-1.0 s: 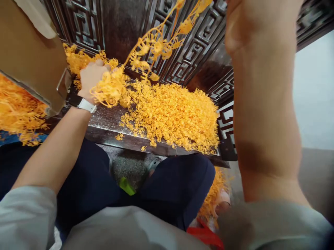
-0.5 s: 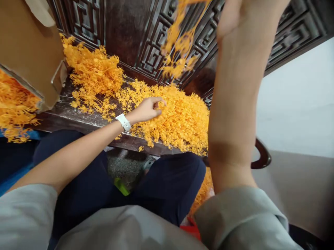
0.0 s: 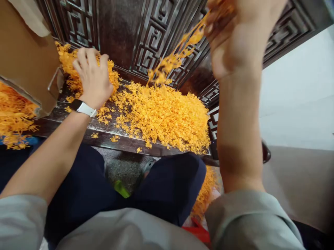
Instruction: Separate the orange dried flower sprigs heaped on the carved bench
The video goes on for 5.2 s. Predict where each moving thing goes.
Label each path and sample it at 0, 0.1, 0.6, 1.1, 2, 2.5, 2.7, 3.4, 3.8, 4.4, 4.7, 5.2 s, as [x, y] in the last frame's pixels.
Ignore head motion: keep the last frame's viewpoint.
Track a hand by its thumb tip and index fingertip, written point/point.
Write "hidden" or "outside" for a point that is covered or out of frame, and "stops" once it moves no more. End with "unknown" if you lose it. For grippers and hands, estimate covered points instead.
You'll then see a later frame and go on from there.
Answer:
orange dried flower sprig: [176, 57] [177, 37] [170, 92] [148, 91] [160, 112] [145, 110] [138, 108] [154, 117] [162, 119] [144, 104] [146, 93] [151, 115]
left hand: [113, 74]/[109, 59] [128, 75]/[124, 59] [149, 106]/[147, 109] [143, 104]/[139, 110] [147, 122]/[149, 126] [135, 115]/[137, 119] [130, 109]/[130, 112] [141, 126]/[144, 131] [146, 123]/[145, 128] [134, 114]/[135, 119] [136, 114]/[136, 118] [139, 126]/[142, 130]
right hand: outside [195, 21]/[198, 27] [178, 88]/[180, 95] [216, 88]/[207, 95] [169, 97]/[168, 104] [191, 93]/[188, 97] [197, 97]/[200, 93] [163, 103]/[163, 106] [193, 86]/[189, 101] [212, 82]/[196, 92] [194, 98]/[195, 95] [177, 100]/[171, 102]

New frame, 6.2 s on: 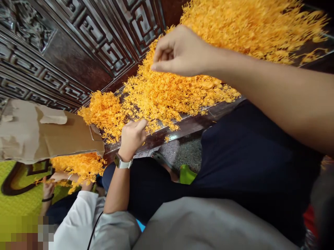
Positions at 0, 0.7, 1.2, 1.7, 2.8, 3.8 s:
orange dried flower sprig: [145, 111] [140, 106] [131, 96] [131, 105] [131, 126] [131, 126]
left hand: [139, 128]/[146, 129] [136, 119]/[138, 126] [135, 121]/[139, 126] [136, 121]/[139, 125] [124, 116]/[128, 124] [120, 110]/[123, 112]
right hand: [153, 70]/[156, 70] [152, 46]/[155, 46] unknown

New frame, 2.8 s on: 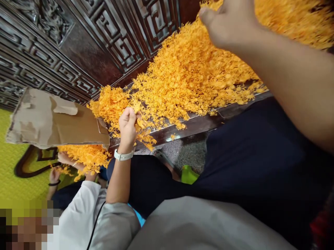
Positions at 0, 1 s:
left hand: [134, 109]/[136, 117] [130, 103]/[132, 106]
right hand: [194, 20]/[195, 19] [169, 57]/[171, 63]

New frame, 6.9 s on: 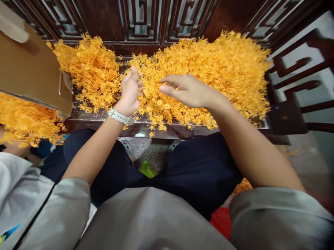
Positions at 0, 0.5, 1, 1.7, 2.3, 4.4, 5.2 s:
orange dried flower sprig: [144, 78] [116, 80] [129, 80] [147, 84] [160, 86] [138, 67] [159, 87]
left hand: [123, 54]/[137, 71] [106, 62]/[118, 80] [111, 47]/[122, 71] unknown

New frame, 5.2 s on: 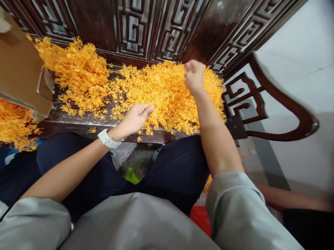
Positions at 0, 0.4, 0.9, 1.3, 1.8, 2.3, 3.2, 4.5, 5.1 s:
orange dried flower sprig: [151, 97] [141, 88] [140, 77] [66, 45] [127, 64] [136, 97] [148, 80] [134, 88] [95, 81]
left hand: [157, 105]/[145, 115] [148, 94]/[137, 104] [143, 90]/[135, 104] [67, 48]/[76, 68] [125, 69]/[120, 85] [150, 95]/[139, 98] [144, 87]/[138, 94] [134, 87]/[131, 89] [94, 78]/[89, 71]

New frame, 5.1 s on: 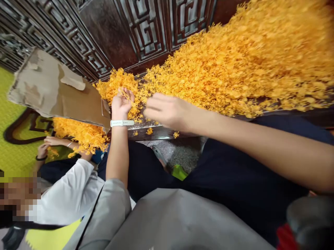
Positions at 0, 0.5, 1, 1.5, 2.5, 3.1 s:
orange dried flower sprig: [127, 96] [146, 82] [136, 97] [126, 111] [134, 111] [120, 97]
left hand: [126, 94]/[121, 90] [140, 92]/[136, 85] unknown
right hand: [155, 106]/[148, 112] [148, 110]/[153, 112] [168, 179]/[173, 181] [155, 101]/[158, 109] [144, 128]/[150, 131] [168, 186]/[170, 198]

